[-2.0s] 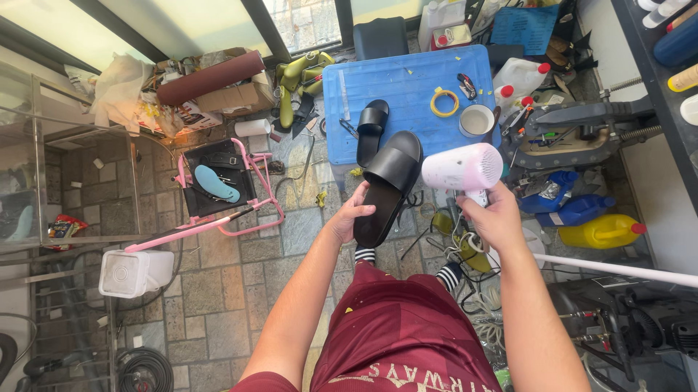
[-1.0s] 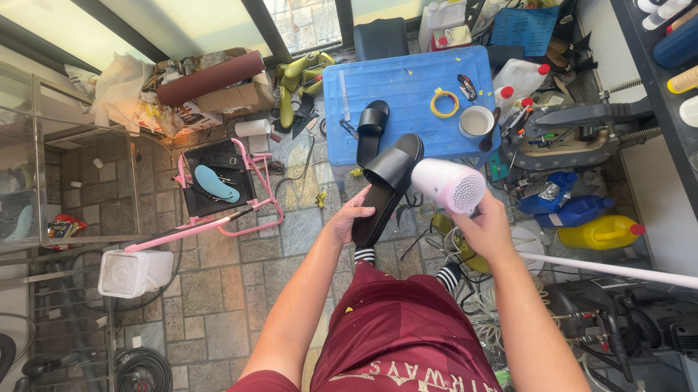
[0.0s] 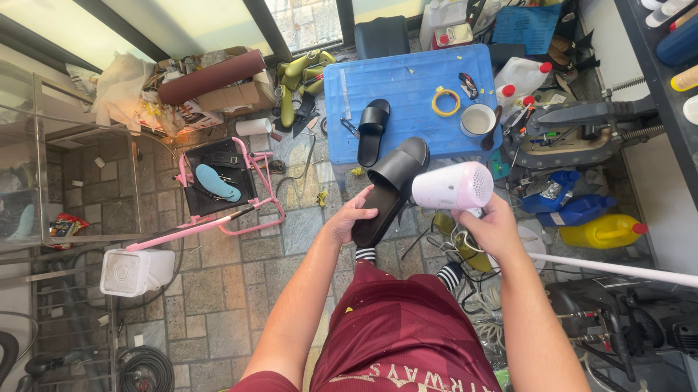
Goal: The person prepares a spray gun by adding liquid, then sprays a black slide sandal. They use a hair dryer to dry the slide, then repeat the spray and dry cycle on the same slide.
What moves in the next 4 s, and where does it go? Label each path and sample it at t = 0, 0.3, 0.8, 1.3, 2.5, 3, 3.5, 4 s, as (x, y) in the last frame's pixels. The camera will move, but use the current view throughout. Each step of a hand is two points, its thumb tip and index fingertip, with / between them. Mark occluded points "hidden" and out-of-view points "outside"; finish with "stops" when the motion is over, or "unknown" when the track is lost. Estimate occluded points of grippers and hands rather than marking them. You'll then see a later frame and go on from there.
black slide sandal: (389, 192) (389, 185) (399, 173) (401, 169) (401, 182) (420, 183) (429, 176) (453, 168)
pink and white hair dryer: (454, 188) (456, 184) (449, 183) (444, 185) (470, 166) (517, 166) (529, 170) (523, 176)
left hand: (376, 212)/(383, 183) (383, 215)/(370, 174) (378, 206)/(380, 175) (369, 202)/(380, 172) (393, 205)/(392, 181) (405, 201)/(416, 188) (421, 200)/(420, 174) (429, 199)/(433, 168)
right hand: (455, 209)/(459, 187) (458, 202)/(463, 179) (449, 200)/(454, 179) (449, 203)/(455, 176) (468, 189)/(470, 176) (495, 195)/(507, 174) (509, 199)/(521, 181) (508, 202)/(519, 183)

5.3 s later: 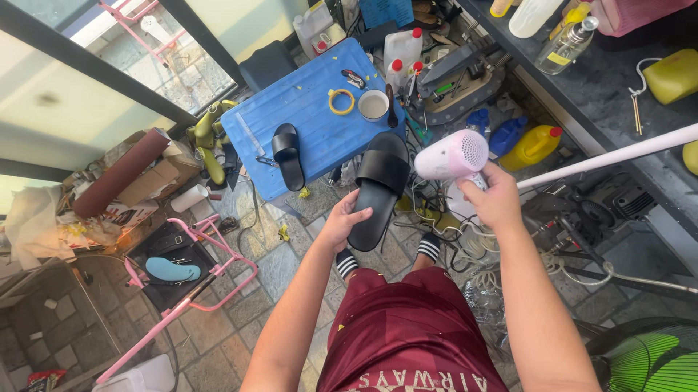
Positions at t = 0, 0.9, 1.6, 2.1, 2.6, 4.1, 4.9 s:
black slide sandal: (378, 189) (380, 198) (409, 193) (466, 199) (429, 200) (277, 193) (269, 193)
pink and white hair dryer: (454, 159) (631, 70) (642, 53) (642, 53) (642, 53) hidden hidden
metal spray gun with cup: hidden hidden hidden outside outside (343, 190) (328, 208)
left hand: (370, 211)/(370, 188) (378, 218)/(373, 196) (406, 211)/(402, 191) (458, 212)/(461, 198) (425, 220)/(418, 199) (266, 237)/(260, 216) (257, 235)/(251, 215)
right hand: (458, 182)/(459, 169) (607, 103)/(638, 87) (614, 162)/(610, 160) (686, 268)/outside outside (332, 212)/(343, 213) (316, 229)/(330, 234)

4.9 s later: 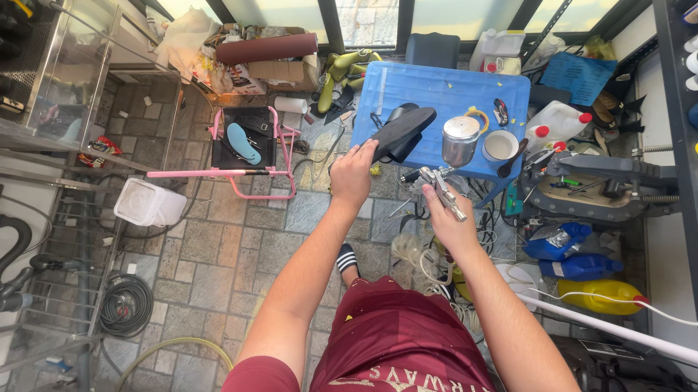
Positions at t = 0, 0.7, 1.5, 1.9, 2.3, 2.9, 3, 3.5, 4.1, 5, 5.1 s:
black slide sandal: (399, 134) (395, 134) (399, 139) (391, 140) (391, 143) (390, 147) (390, 148) (389, 149) stops
metal spray gun with cup: (447, 176) (451, 181) (453, 189) (469, 187) (461, 189) (457, 193) (456, 193) (460, 197) (467, 195) (457, 205) (463, 204)
left hand: (363, 160)/(372, 141) (359, 160)/(368, 142) (357, 161)/(370, 143) (362, 167)/(368, 146) (363, 171)/(368, 149) (360, 172)/(367, 152) (360, 172)/(367, 152) (363, 177)/(366, 154) stops
right hand: (426, 186)/(429, 199) (429, 190)/(430, 207) (432, 201)/(432, 216) (446, 197)/(446, 213) (441, 201)/(446, 209) (437, 208)/(441, 225) (438, 208)/(442, 223) (440, 209)/(443, 215) (445, 208)/(449, 225) (437, 221)/(438, 238) (444, 218)/(444, 236)

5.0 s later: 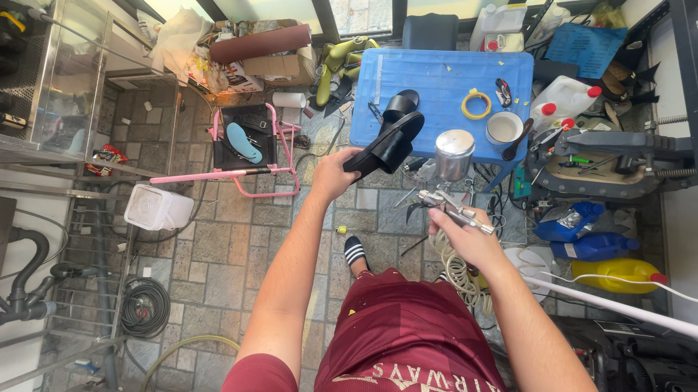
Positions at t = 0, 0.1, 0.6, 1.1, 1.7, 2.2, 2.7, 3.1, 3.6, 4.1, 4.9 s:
metal spray gun with cup: (453, 194) (460, 193) (476, 191) (460, 198) (477, 192) (464, 200) (482, 188) (462, 198) (461, 198) (478, 198) (468, 202)
right hand: (433, 212)/(436, 229) (440, 209)/(443, 227) (453, 202)/(453, 214) (441, 216)/(444, 234) (455, 203)/(454, 213) (445, 216)/(445, 232) (458, 200)/(455, 213) (444, 212)/(446, 226) (441, 214)/(445, 234) (457, 208)/(457, 219) (448, 218)/(451, 239)

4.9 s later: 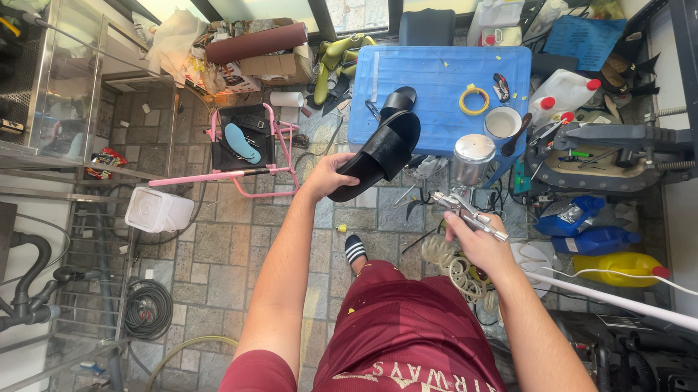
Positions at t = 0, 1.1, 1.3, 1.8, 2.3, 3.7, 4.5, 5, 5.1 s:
right hand: (448, 216)/(451, 236) (453, 204)/(452, 223) (453, 208)/(453, 225) (441, 218)/(442, 236) (454, 206)/(453, 219) (441, 213)/(443, 226) (449, 210)/(450, 230) stops

